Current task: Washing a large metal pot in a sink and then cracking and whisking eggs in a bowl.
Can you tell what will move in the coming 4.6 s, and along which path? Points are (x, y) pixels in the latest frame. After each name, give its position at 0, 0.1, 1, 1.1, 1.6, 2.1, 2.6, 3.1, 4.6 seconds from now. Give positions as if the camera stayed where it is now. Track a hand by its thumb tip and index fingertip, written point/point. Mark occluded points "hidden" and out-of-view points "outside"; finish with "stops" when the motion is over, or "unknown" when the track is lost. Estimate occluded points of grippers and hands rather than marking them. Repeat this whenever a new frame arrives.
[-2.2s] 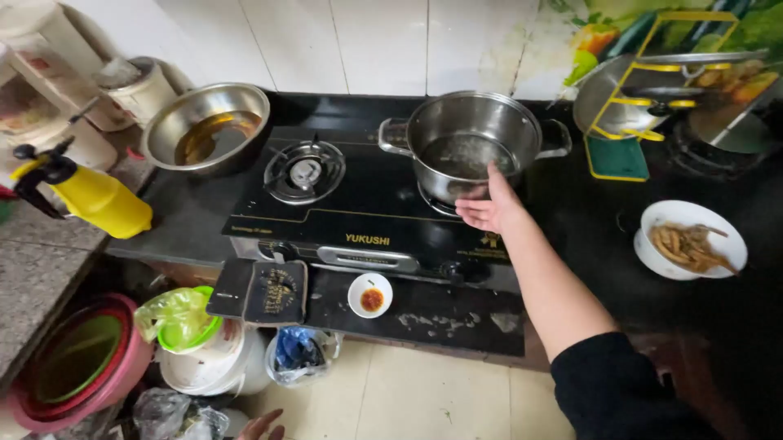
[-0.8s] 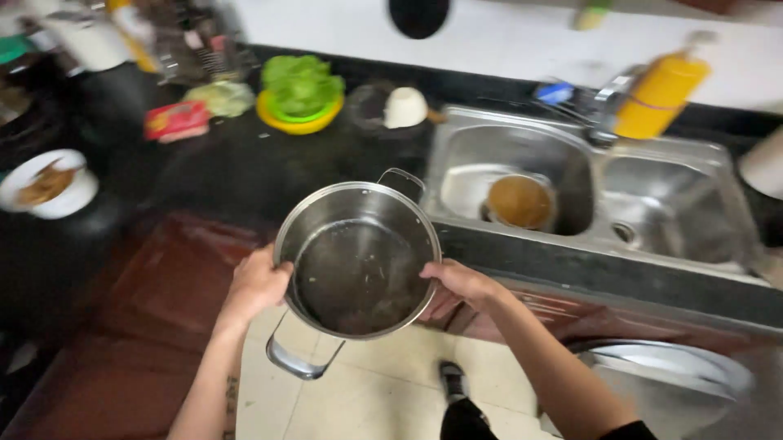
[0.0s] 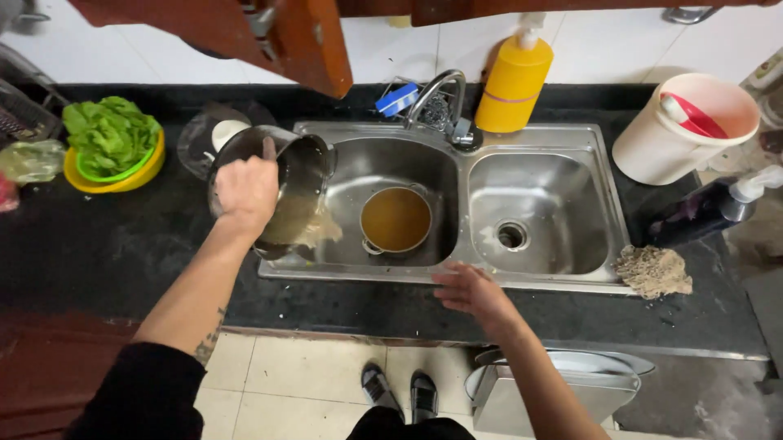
large steel pot with two handles: (272, 189) (272, 179) (316, 174) (323, 181) (357, 189) (361, 196) (368, 203) (369, 216) (351, 195)
left hand: (260, 171)/(264, 142) (266, 171)/(274, 140) (276, 147)/(273, 157) (294, 167)/(287, 155) (325, 167)/(316, 164) (333, 167)/(326, 159) (345, 155)/(347, 146) (353, 154)/(352, 151) (328, 157)/(312, 148)
right hand: (463, 263)/(446, 264) (469, 255)/(455, 256) (471, 155)/(478, 155) (468, 143)/(474, 146) (461, 141)/(460, 136) (463, 141)/(472, 135) (394, 206)/(424, 184) (381, 184)/(391, 178) (391, 209)/(386, 216)

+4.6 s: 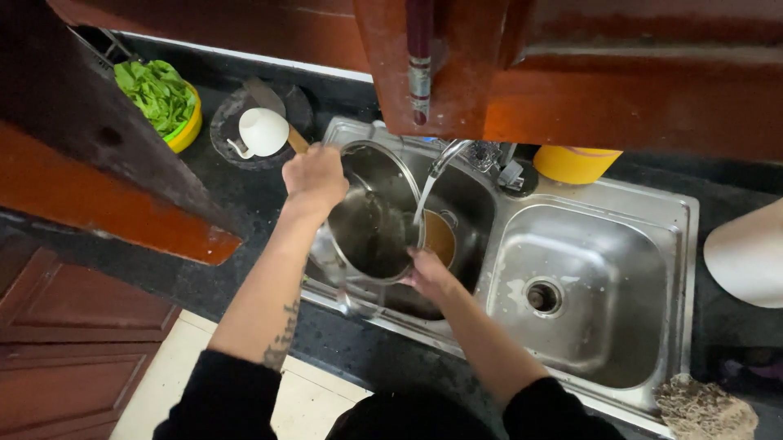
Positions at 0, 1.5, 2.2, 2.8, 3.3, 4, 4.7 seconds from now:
large steel pot with two handles: (367, 216) (364, 236) (367, 242) (384, 255) (369, 229) (383, 258) (392, 268)
left hand: (342, 180)/(329, 164) (335, 190)/(322, 195) (321, 205)/(312, 204) (328, 264)/(327, 267) (308, 233)/(303, 240) (359, 191)/(345, 182) (451, 212)/(417, 214)
right hand: (406, 244)/(401, 246) (412, 242)/(415, 245) (423, 224)/(428, 235) (522, 182)/(528, 189) (522, 171)/(517, 182) (428, 312)/(429, 311) (394, 322)/(365, 323)

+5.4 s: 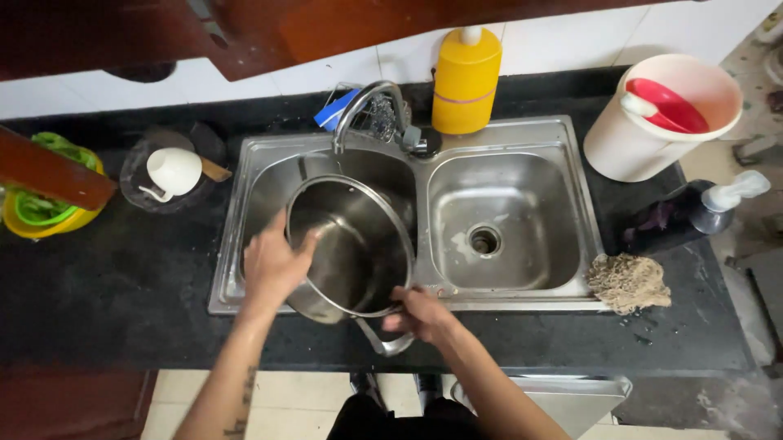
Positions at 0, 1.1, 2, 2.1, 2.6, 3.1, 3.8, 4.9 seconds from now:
large steel pot with two handles: (346, 249) outside (531, 328) (531, 328) (661, 371) (771, 370) outside (562, 351)
beige mesh dishcloth: (628, 282) (639, 286) (518, 256) (524, 265) (678, 190) hidden hidden (520, 241)
left hand: (315, 233)/(292, 216) (626, 309)/(655, 282) (528, 251)/(543, 249) (526, 255)/(539, 255) (677, 177)/(760, 159) (736, 209)/(718, 191) (688, 206)/(743, 190) (545, 206)/(542, 215)
right hand: (389, 295)/(397, 290) outside (576, 396)/(575, 394) (574, 396)/(573, 392) outside outside outside (592, 435)/(594, 429)

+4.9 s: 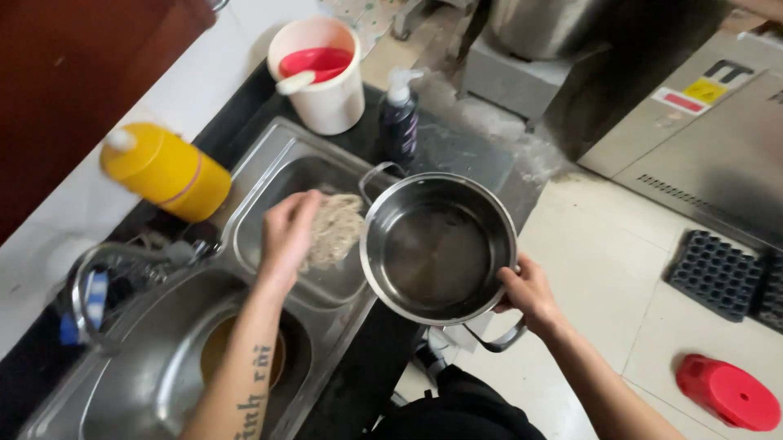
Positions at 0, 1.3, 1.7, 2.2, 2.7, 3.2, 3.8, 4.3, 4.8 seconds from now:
large steel pot with two handles: (438, 249) (374, 283) (371, 287) (365, 287) (366, 286) (368, 285) (359, 261) (317, 287) (324, 282)
beige mesh dishcloth: (333, 229) (350, 253) (349, 258) (353, 250) (358, 242) (362, 234) (329, 268) (298, 301) (291, 311)
left hand: (318, 193)/(325, 198) (360, 274)/(350, 270) (361, 274)/(352, 270) (385, 332)/(385, 328) (397, 270)/(403, 257) (369, 249)/(365, 251) (373, 293)/(369, 283) (323, 323)/(320, 314) (324, 332)/(315, 328)
right hand: (498, 272)/(496, 267) (429, 284)/(430, 256) (427, 285)/(427, 258) (428, 283)/(428, 259) (422, 286)/(425, 260) (425, 285)/(424, 255) (426, 257)/(419, 218) (384, 264)/(360, 224) (389, 255)/(360, 218)

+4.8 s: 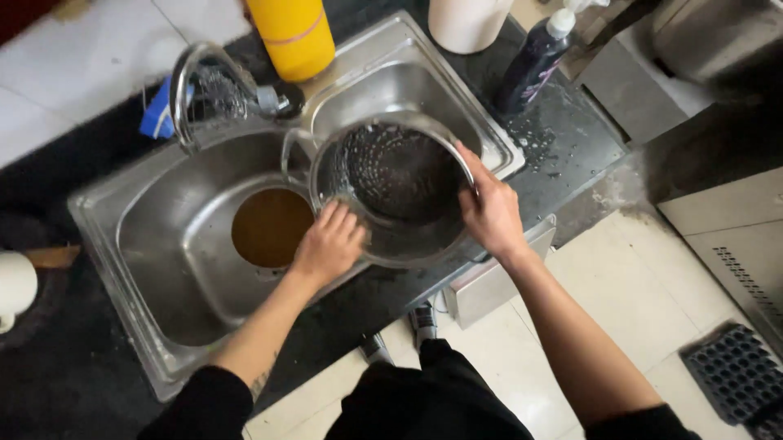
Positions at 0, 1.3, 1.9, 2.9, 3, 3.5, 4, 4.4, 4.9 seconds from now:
large steel pot with two handles: (393, 191) (411, 192) (412, 206) (401, 215) (396, 207) (396, 224) (412, 228) (407, 246) (400, 247)
beige mesh dishcloth: (341, 208) hidden hidden (354, 176) (359, 172) (389, 151) (371, 191) (360, 215) (384, 204)
left hand: (363, 241)/(356, 233) (448, 275)/(452, 254) (431, 256)/(426, 247) (366, 217)/(367, 199) (416, 244)/(417, 227) (362, 184)/(381, 167) (372, 273)/(379, 264) (367, 247)/(373, 237) (390, 234)/(394, 224)
right hand: (466, 194)/(458, 144) (494, 188)/(572, 165) (478, 191)/(483, 159) (473, 206)/(460, 161) (471, 207)/(457, 160) (470, 201)/(444, 158) (481, 215)/(464, 182) (472, 231)/(458, 196) (467, 234)/(460, 203)

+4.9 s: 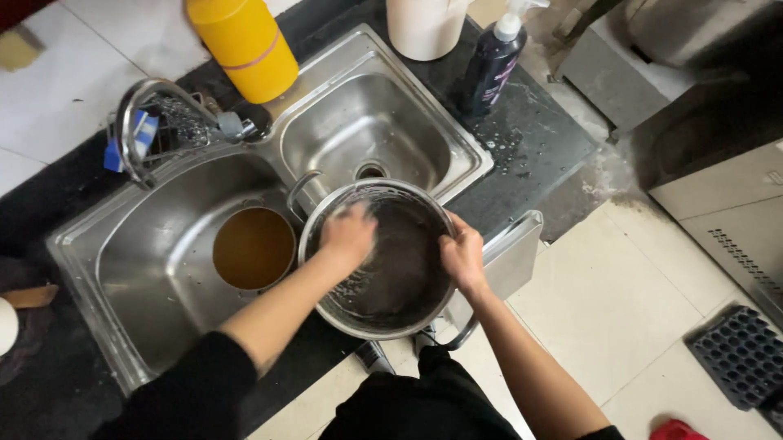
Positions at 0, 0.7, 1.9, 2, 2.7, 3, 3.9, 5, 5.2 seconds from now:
large steel pot with two handles: (378, 259) (380, 261) (358, 221) (347, 230) (330, 242) (346, 220) (339, 212) (309, 220) (308, 225)
beige mesh dishcloth: (361, 216) hidden (342, 247) (345, 240) (370, 190) (344, 242) (293, 184) (365, 184) (308, 157)
left hand: (369, 246)/(373, 236) (427, 257)/(426, 249) (359, 280)/(357, 265) (403, 275)/(405, 263) (358, 202)/(357, 171) (343, 253)/(338, 240) (325, 215)/(322, 211) (363, 183)/(365, 166) (284, 141)/(293, 141)
right hand: (444, 241)/(435, 210) (441, 234)/(437, 210) (418, 240)/(421, 223) (413, 241)/(417, 233) (398, 255)/(399, 251) (407, 239)/(409, 235) (407, 223)/(414, 206) (370, 212)/(381, 188) (375, 226)/(382, 187)

